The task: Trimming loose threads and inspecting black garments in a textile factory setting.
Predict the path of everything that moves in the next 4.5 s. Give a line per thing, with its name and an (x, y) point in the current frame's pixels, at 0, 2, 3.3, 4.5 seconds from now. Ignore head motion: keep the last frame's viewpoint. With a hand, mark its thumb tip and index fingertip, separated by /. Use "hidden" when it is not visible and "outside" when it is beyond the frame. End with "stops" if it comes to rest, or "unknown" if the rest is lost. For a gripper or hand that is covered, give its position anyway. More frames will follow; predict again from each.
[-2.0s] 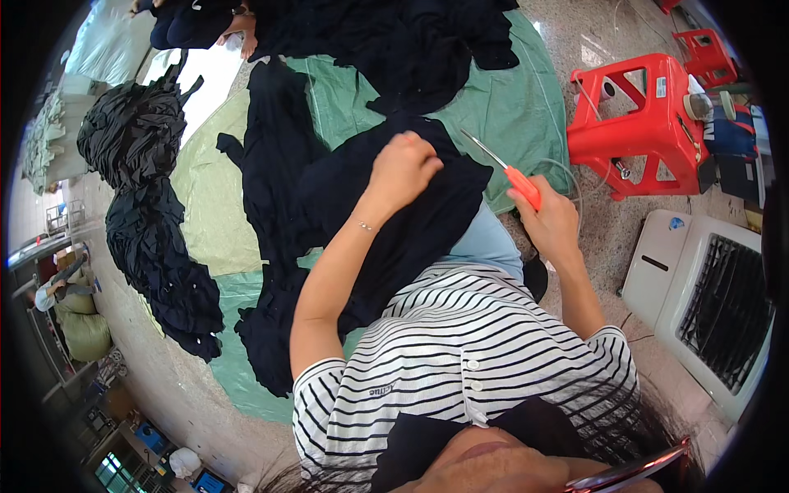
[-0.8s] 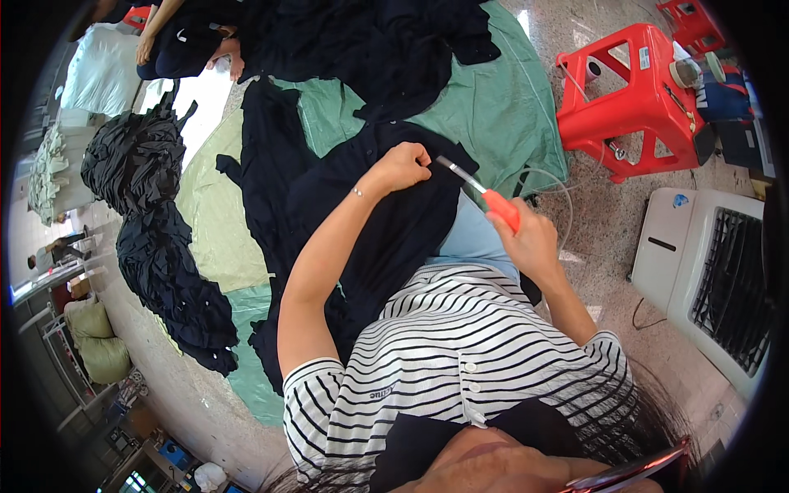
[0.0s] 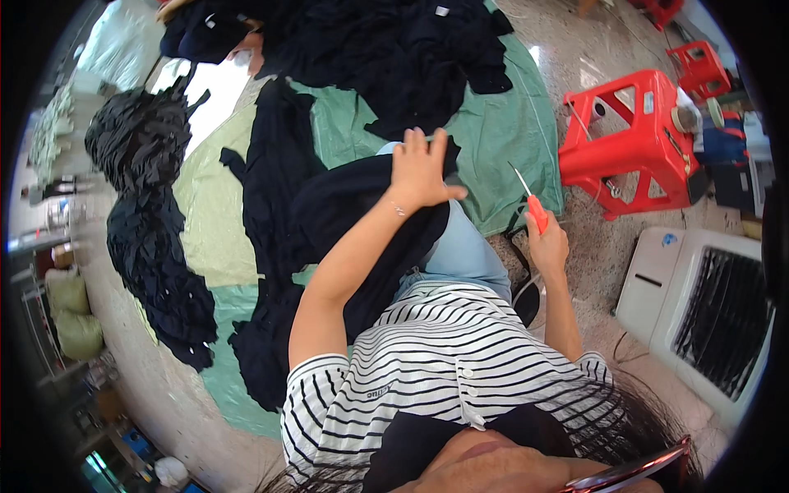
orange-handled scissors: (534, 207) hidden hidden (539, 231)
black garment: (364, 216) (276, 355) stops
left hand: (460, 186)/(438, 129) (294, 135)/(253, 138) (313, 122)/(282, 100) (266, 146)/(257, 144)

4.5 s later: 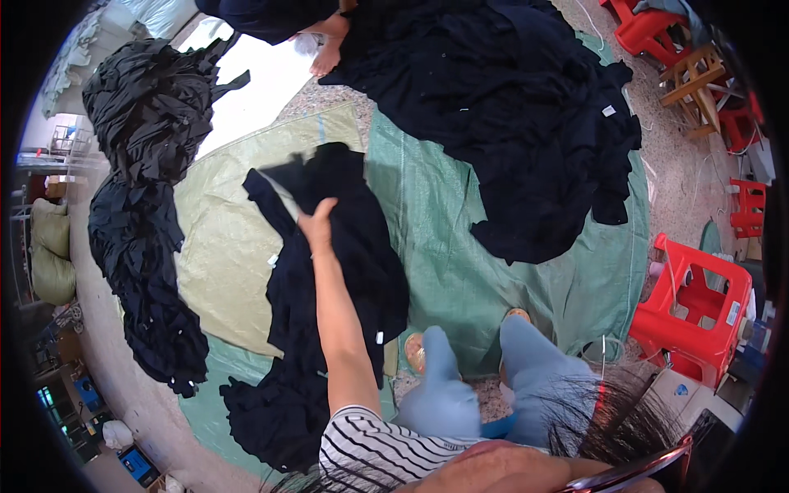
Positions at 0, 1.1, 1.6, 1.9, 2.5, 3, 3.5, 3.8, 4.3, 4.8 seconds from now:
orange-handled scissors: (600, 392) (641, 386) (639, 366) (603, 413) (675, 433) hidden (645, 379) (609, 441) (579, 457) (616, 424)
stack of black garments: (343, 259) (467, 452) (517, 406) (496, 431) stops
black garment: hidden hidden outside outside outside hidden outside (515, 460) (506, 459) (492, 460)
left hand: (327, 196)/(313, 185) (555, 485)/(567, 451) (462, 468)/(462, 461) (503, 465)/(495, 465) (539, 478)/(531, 480) outside (486, 464)/(485, 465) (525, 391)/(534, 379) (517, 390)/(519, 382) (563, 369)/(573, 358)
right hand: (590, 397)/(595, 386) (631, 390)/(642, 377) (630, 372)/(638, 359) (580, 433)/(623, 399) (662, 433)/(685, 439) unknown

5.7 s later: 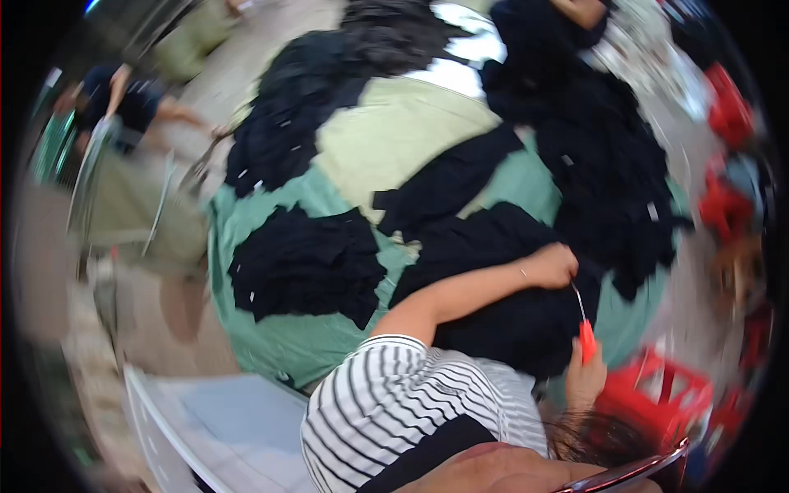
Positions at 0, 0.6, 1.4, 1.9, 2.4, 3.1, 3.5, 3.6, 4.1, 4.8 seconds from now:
orange-handled scissors: (586, 333) (595, 334) (550, 373) (602, 405) (617, 379) (615, 346) (603, 349) (598, 345) (663, 418) (711, 338)
black garment: (499, 290) (520, 308) (515, 305) (539, 310) (427, 250) (202, 239) (354, 263) stops
black garment: hidden hidden hidden hidden hidden (507, 285) (507, 285) (507, 285) (535, 325) (541, 238)
left hand: (565, 276)/(570, 275) (565, 276)/(569, 272) (550, 306)/(545, 300) (551, 339)/(557, 327) (407, 180)/(435, 154) (199, 230)/(195, 217) (512, 288)/(523, 269) (534, 300)/(543, 286) (502, 345)/(545, 291) (466, 243)/(476, 215)
right hand: (578, 340)/(588, 346) (587, 340)/(594, 350) (543, 379)/(554, 388) (596, 400)/(596, 403) (609, 377)/(615, 374) (603, 346)/(612, 349) (590, 344)/(596, 346) (586, 342)/(594, 343) (648, 398)/(673, 397) (693, 326)/(719, 318)

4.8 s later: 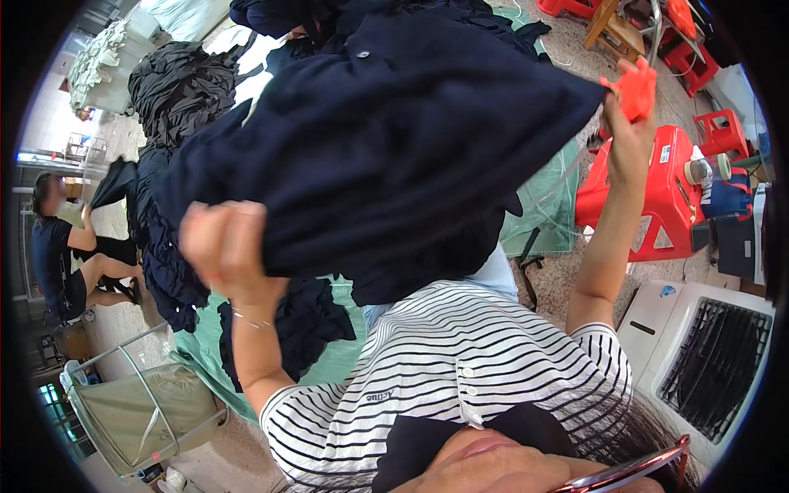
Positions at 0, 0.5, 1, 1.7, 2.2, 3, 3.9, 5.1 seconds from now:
orange-handled scissors: (637, 89) (553, 199) (500, 205) (512, 181) (505, 176) (517, 232) (596, 221) (546, 171)
black garment: (382, 148) (414, 203) (410, 210) (412, 203) (413, 203) (424, 203) (394, 144) (271, 331)
left hand: (285, 222)/(260, 199) (403, 196)/(404, 191) (436, 176)/(437, 168) (450, 156)/(456, 146) (452, 153)/(453, 147) (470, 172)/(454, 169) (281, 133)/(332, 87) (208, 323)/(199, 319)
right hand: (607, 93)/(628, 65) (546, 210)/(562, 182) (502, 221)/(519, 211) (511, 194)/(534, 195) (503, 189)/(526, 193) (515, 242)/(535, 240) (586, 221)/(592, 225) (535, 184)/(546, 175)

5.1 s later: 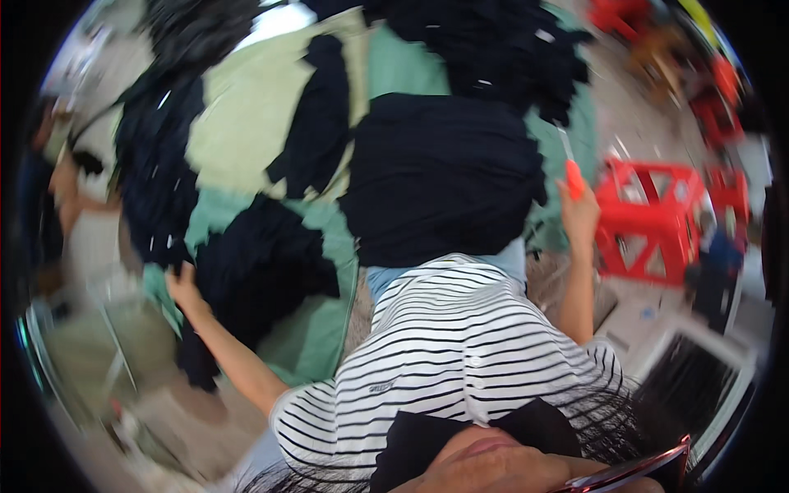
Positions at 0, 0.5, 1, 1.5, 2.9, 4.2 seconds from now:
orange-handled scissors: (573, 174) (551, 155) (728, 260) (747, 218) (536, 247) (548, 228)
black garment: (253, 277) (318, 246) stops
black garment: (438, 173) (464, 173) (531, 187) (493, 252) (414, 160) (416, 158)
left hand: (186, 261)/(178, 255) (485, 171)/(487, 158) (436, 228)/(456, 201) (218, 329)/(196, 281) (475, 189)/(482, 182) (503, 166)/(502, 159)
right hand: (560, 182)/(571, 177) (535, 168)/(542, 158) (709, 231)/(731, 227) (731, 190)/(754, 187) (528, 259)/(540, 252) (540, 236)/(554, 245)

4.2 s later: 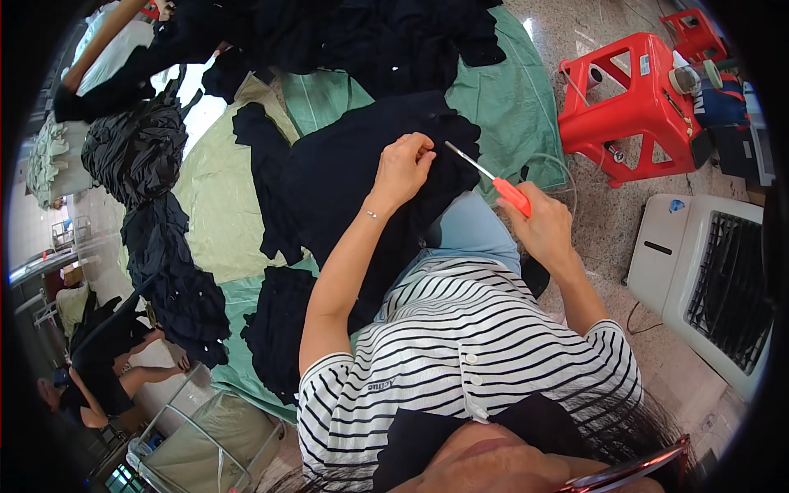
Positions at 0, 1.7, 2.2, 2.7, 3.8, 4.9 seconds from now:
orange-handled scissors: (505, 190) (494, 246) (561, 175) (576, 172) (522, 142) (521, 223)
black garment: (357, 191) (358, 203) (362, 186) (281, 180) (282, 322) (282, 322)
left hand: (434, 154)/(429, 148) (434, 168)/(413, 174) (455, 168)/(434, 142) (224, 173)/(234, 143) (247, 284)/(243, 280) (444, 194)/(439, 193)
right hand: (500, 203)/(521, 202) (498, 256)/(516, 248) (547, 179)/(559, 182) (564, 173)/(574, 174) (513, 152)/(528, 149) (512, 237)/(528, 229)

